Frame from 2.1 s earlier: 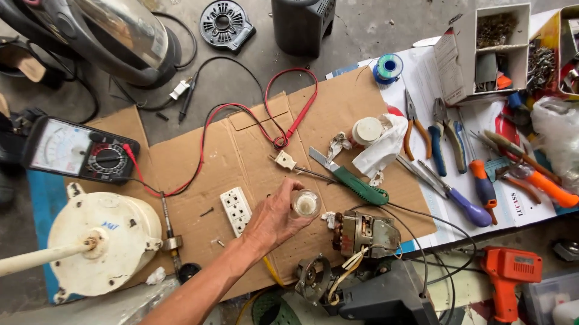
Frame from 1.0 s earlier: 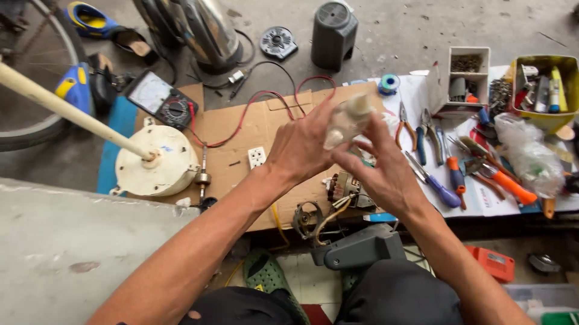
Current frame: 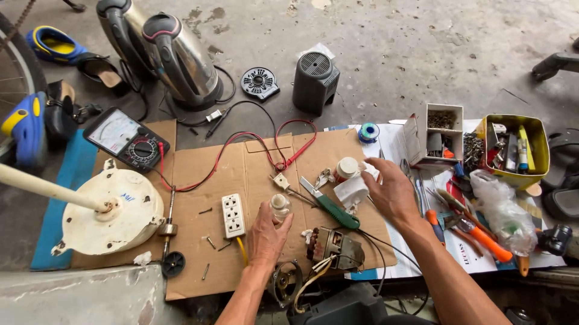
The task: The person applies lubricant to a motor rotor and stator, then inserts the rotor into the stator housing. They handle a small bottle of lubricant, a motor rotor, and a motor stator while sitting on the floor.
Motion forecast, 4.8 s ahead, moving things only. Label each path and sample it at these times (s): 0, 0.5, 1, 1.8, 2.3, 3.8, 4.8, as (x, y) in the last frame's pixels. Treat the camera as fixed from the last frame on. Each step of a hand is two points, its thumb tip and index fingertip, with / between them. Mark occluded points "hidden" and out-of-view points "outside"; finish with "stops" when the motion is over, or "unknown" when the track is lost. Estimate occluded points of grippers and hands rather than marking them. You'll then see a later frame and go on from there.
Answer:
white flip-top jar with red label: (346, 170) (356, 156) (358, 273) outside outside (340, 319) (383, 217)
small washer: hidden hidden hidden hidden hidden outside (302, 292)
left hand: (291, 221)/(276, 208) (279, 237)/(255, 221) (380, 272)/(356, 246) outside/(346, 304) outside/(320, 290) (285, 274)/(324, 259) (270, 242)/(312, 223)
right hand: (363, 174)/(365, 160) (343, 168)/(364, 154) (362, 255)/(366, 248) (387, 289)/outside outside/(319, 291) outside/(326, 292) (368, 228)/(389, 211)

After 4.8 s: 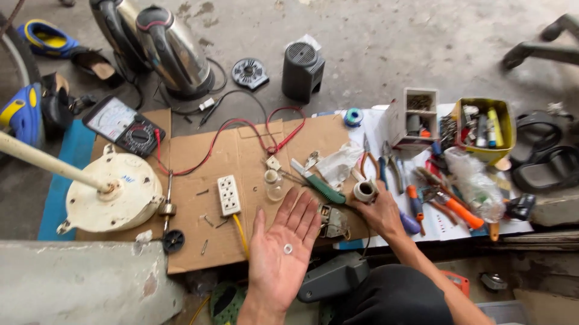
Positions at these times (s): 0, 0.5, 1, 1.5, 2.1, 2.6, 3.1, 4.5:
small washer: (288, 248) (335, 240) (343, 256) (345, 240) (331, 235) (340, 240) (293, 237) (291, 259)
left hand: (259, 206)/(296, 189) (289, 199)/(331, 175) (291, 225)/(334, 198) (347, 251)/(345, 233) (327, 237)/(332, 237) (335, 239)/(339, 241) (291, 241)/(290, 235) (290, 260)/(286, 252)
right hand: (351, 202)/(369, 186) (358, 262)/(356, 243) (347, 254)/(339, 263) (349, 235)/(349, 262) (353, 233)/(345, 241) (344, 239)/(342, 247) (365, 183)/(366, 181) (386, 197)/(385, 183)

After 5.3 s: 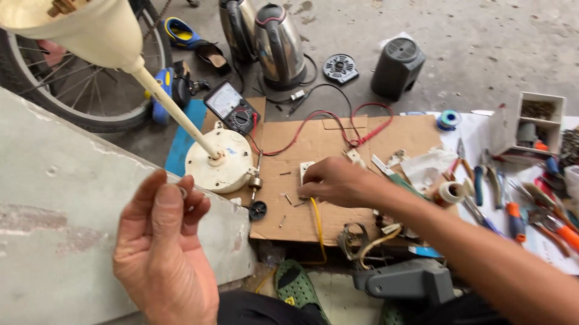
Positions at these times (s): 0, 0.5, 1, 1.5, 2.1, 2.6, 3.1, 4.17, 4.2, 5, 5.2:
motor rotor with steel shaft: (256, 181) (255, 179) (285, 185) (370, 243) (368, 258) (397, 260) (407, 265) (372, 284) (371, 284) (356, 293) (354, 293)
small washer: (181, 192) (200, 200) (213, 205) (326, 257) (335, 273) hidden hidden (343, 237) (342, 236) (331, 251) (328, 252)
right hand: (303, 189)/(309, 196) (248, 184)/(260, 195) (278, 188)/(288, 188) (372, 253)/(351, 243) (374, 266)/(354, 258) (396, 271)/(378, 257) (405, 277)/(385, 258) (363, 299)/(362, 272) (363, 300)/(361, 274) (349, 312)/(354, 281) (348, 313)/(353, 280)

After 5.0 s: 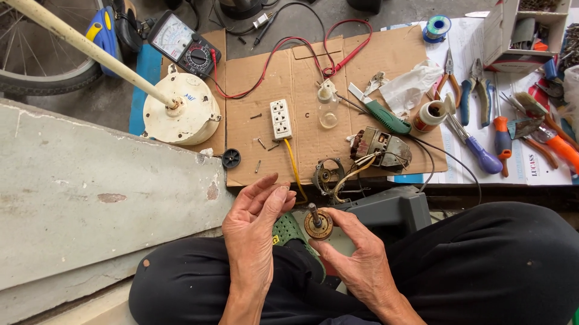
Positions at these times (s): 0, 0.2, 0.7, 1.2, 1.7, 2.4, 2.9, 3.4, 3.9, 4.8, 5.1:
motor rotor with steel shaft: (318, 224) (318, 225) (315, 227) (328, 217) (334, 213) (334, 213) (333, 213) (327, 219) (353, 199) (371, 194) (371, 195)
small washer: (287, 186) (283, 187) (280, 186) (290, 195) (315, 212) (312, 211) (307, 209) (301, 203) (308, 222) hidden hidden
left hand: (283, 189)/(277, 177) (278, 189)/(275, 178) (274, 191)/(267, 175) (287, 200)/(277, 182) (317, 217)/(314, 202) (316, 216)/(314, 199) (310, 213)/(306, 196) (296, 206)/(298, 198) (305, 222)/(306, 216) (361, 209)/(354, 197) (357, 209)/(351, 197)
right hand: (312, 242)/(318, 213) (312, 244)/(318, 213) (310, 246)/(314, 216) (316, 238)/(321, 207) (322, 232)/(330, 204) (324, 231)/(334, 202) (324, 232)/(333, 203) (320, 233)/(319, 210) (361, 208)/(341, 202) (375, 203)/(362, 193) (373, 203)/(358, 194)

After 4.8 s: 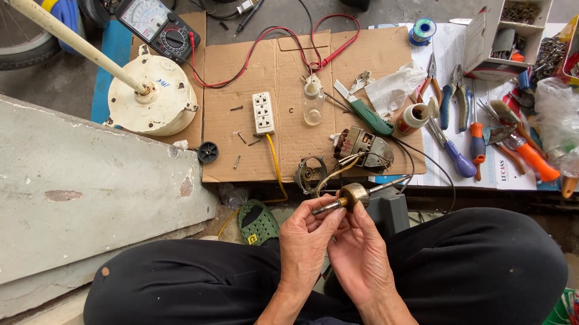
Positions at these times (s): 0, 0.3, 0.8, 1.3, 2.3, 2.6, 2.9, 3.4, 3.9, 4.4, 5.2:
motor rotor with steel shaft: (354, 196) (353, 196) (349, 197) (348, 198) (310, 217) (296, 242) (293, 246) (294, 252) (308, 232) (309, 224) (338, 213)
small washer: hidden hidden hidden hidden hidden (287, 160) (292, 165) (288, 176) (292, 192) (300, 215) hidden
left hand: (343, 212)/(336, 199) (340, 211)/(334, 199) (335, 211)/(332, 200) (332, 211)/(330, 200) (278, 172)/(272, 159) (284, 159)/(280, 144) (288, 166)/(285, 147) (286, 170)/(281, 151) (291, 186)/(282, 164) (301, 214)/(294, 191) (341, 217)/(347, 206)
right hand: (358, 206)/(344, 194) (356, 205)/(340, 195) (349, 207)/(337, 196) (345, 210)/(333, 194) (306, 228)/(295, 213) (293, 255)/(310, 264) (290, 259)/(308, 264) (294, 267)/(291, 267) (306, 248)/(309, 231) (306, 243)/(313, 221) (335, 231)/(336, 212)

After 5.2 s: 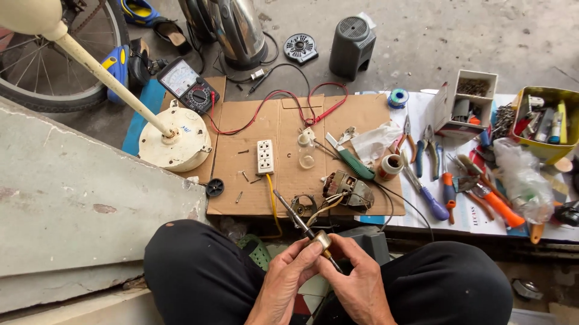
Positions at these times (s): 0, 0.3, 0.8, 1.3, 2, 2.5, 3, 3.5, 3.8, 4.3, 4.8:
white flip-top jar with red label: (389, 167) (389, 167) (389, 167) (389, 167) (389, 167) (389, 167) (389, 167) (388, 163) (384, 160) (385, 160) (481, 206)
motor rotor with steel shaft: (319, 242) (328, 222) (265, 194) (282, 160) (289, 165) stops
left hand: (319, 243)/(327, 236) (328, 226)/(326, 218) (266, 186)/(262, 195) (290, 160)/(284, 168) (292, 162)/(289, 172) (296, 217)/(285, 216) (285, 210)/(281, 213) (279, 206)/(278, 210) (278, 211)/(276, 214) (279, 212)/(277, 213) (284, 204)/(281, 199)
right hand: (317, 258)/(319, 242) (354, 259)/(377, 220) (420, 211)/(437, 175) (398, 225)/(410, 212) (394, 227)/(401, 214) (383, 183)/(406, 170) (418, 168)/(433, 154) (388, 162)/(395, 147) (382, 165)/(388, 144) (383, 163)/(388, 147) (474, 198)/(501, 193)

